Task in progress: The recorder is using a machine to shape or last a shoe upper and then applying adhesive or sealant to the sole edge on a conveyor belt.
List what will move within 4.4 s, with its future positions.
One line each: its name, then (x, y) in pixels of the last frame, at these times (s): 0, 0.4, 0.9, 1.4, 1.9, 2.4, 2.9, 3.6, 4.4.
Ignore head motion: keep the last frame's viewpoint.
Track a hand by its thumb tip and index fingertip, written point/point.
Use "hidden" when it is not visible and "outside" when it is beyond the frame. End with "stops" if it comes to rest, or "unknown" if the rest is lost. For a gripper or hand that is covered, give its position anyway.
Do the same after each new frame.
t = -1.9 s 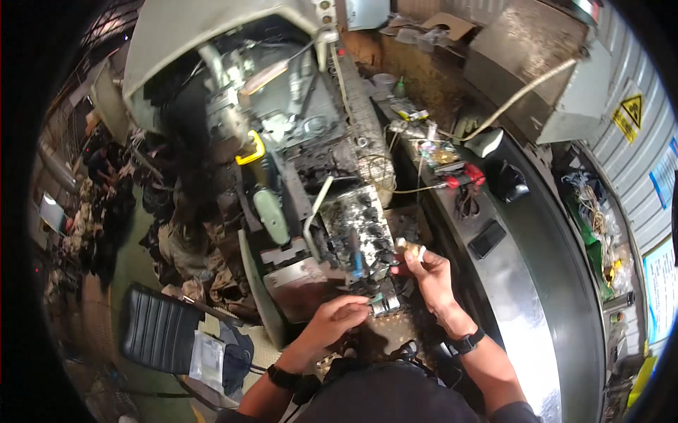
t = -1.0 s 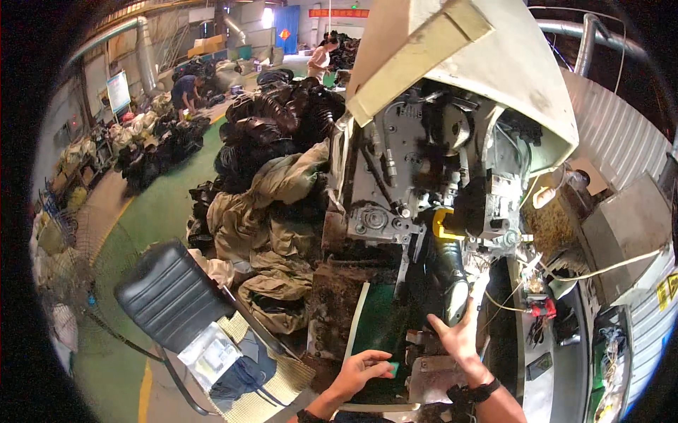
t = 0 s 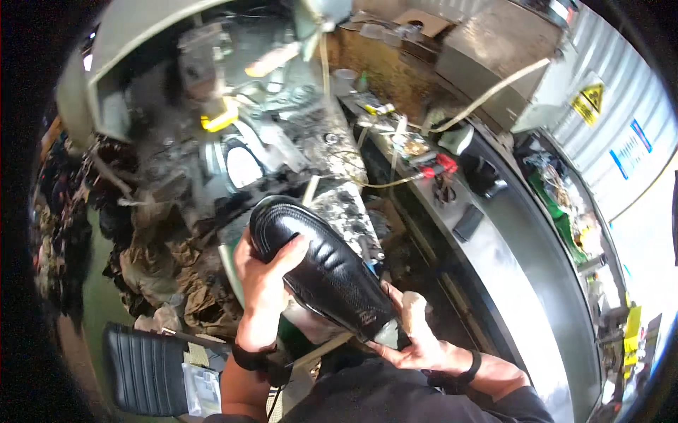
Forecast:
black leather shoe on a last: (323, 271) (460, 279) (559, 319) (584, 335) stops
black leather shoe upper: (484, 176) (484, 176) (484, 176) (484, 176) (490, 181) (524, 283) (532, 311) (536, 301) (486, 296)
pale green shoe last: (456, 139) (456, 139) (456, 139) (456, 139) (456, 139) (460, 139) (470, 166) (521, 266) (496, 313)
left hand: (303, 242)/(287, 220) (456, 252)/(447, 230) (453, 290)/(448, 289) (430, 260)/(420, 268) (497, 196)/(501, 181) (464, 164)/(464, 151) (459, 176)/(463, 157) (503, 312)/(505, 312) (500, 256)/(493, 260)
right hand: (374, 348)/(406, 292) (427, 364)/(477, 314) (565, 341)/(572, 329) (476, 285)/(478, 276) (506, 310)/(514, 306) (526, 297)/(523, 313) (533, 335)/(529, 339) (548, 338)/(544, 334) (487, 328)/(512, 314)

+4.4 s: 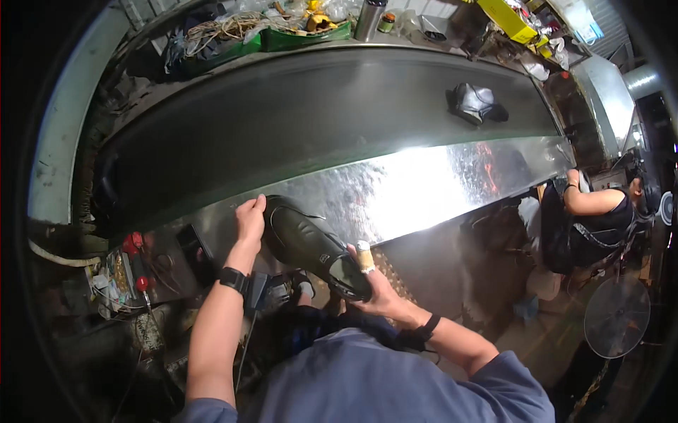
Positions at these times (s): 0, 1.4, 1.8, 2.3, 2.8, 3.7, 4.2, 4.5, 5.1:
black leather shoe upper: (308, 246) (251, 418) outside outside outside outside outside stops
pale green shoe last: (337, 273) outside outside outside outside stops
left hand: (260, 194)/(265, 201) outside/(184, 422) outside outside outside stops
right hand: (351, 297)/(351, 249) (250, 391)/(232, 372) outside outside outside stops

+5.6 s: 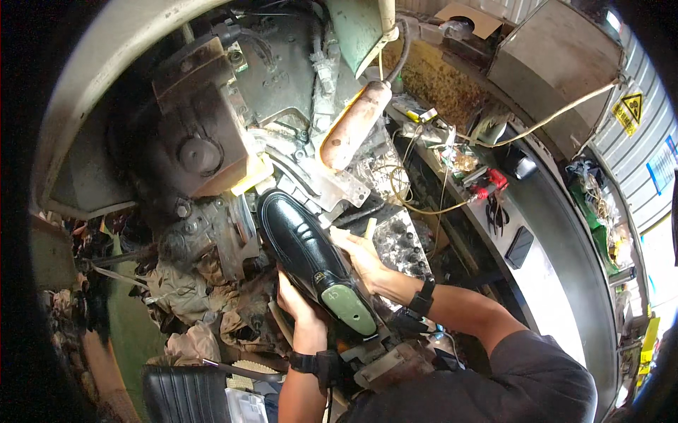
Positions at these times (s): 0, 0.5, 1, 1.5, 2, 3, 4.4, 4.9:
left hand: (278, 262)/(296, 252) (260, 323)/(256, 324) (305, 361)/(306, 359) (277, 352)/(271, 351) (258, 280)/(256, 272) (276, 265)/(298, 245) (284, 274)/(302, 259) (287, 268)/(304, 251)
right hand: (334, 234)/(326, 233) (410, 224)/(416, 218) (432, 287)/(431, 291) (429, 266)/(437, 261) (361, 243)/(359, 232) (340, 238)/(323, 239) (337, 250)/(329, 241) (338, 239)/(330, 235)

